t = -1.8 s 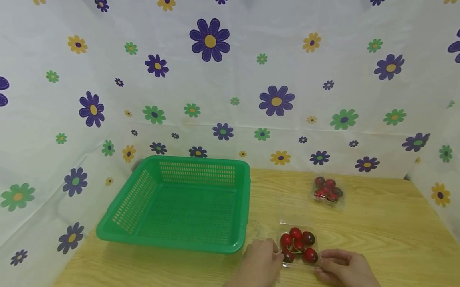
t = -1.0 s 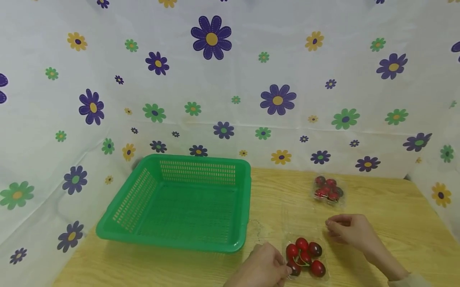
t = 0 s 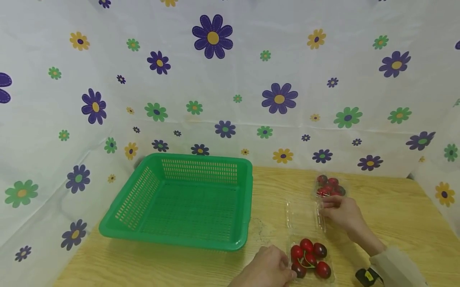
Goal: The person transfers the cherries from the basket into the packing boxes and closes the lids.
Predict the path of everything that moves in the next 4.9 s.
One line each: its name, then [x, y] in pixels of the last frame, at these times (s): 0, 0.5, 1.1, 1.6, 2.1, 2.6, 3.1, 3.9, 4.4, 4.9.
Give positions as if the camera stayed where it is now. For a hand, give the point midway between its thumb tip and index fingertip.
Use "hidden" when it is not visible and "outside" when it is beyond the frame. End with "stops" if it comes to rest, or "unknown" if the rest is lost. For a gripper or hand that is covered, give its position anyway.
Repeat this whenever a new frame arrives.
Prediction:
clear plastic box of cherries: [310, 258] [311, 257] [310, 243] [310, 238] [309, 236] [310, 236] [310, 236] [310, 237] stops
left hand: [282, 265] [286, 271] [284, 257] [284, 249] [284, 245] [280, 238] [283, 236] [281, 249] stops
right hand: [308, 202] [311, 197] [322, 188] [321, 202] [319, 216] [319, 227] [319, 234] [318, 245] [317, 251] [318, 252]

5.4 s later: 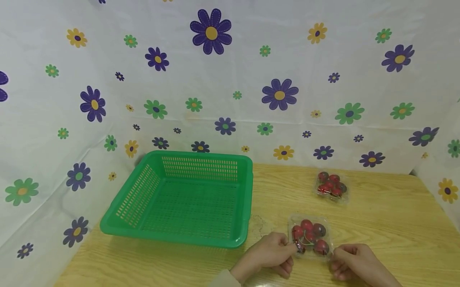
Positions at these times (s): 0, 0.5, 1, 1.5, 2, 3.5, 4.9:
clear plastic box of cherries: [310, 237] [308, 235] [308, 236] [309, 236] [309, 236] [309, 235] [333, 234]
green plastic basket: [186, 199] [186, 199] [186, 199] [186, 199] [186, 199] [186, 200] [168, 175]
left hand: [282, 248] [281, 246] [281, 246] [281, 247] [281, 248] [231, 236] [196, 206]
right hand: [318, 249] [317, 248] [316, 249] [316, 250] [317, 252] [299, 241] [326, 240]

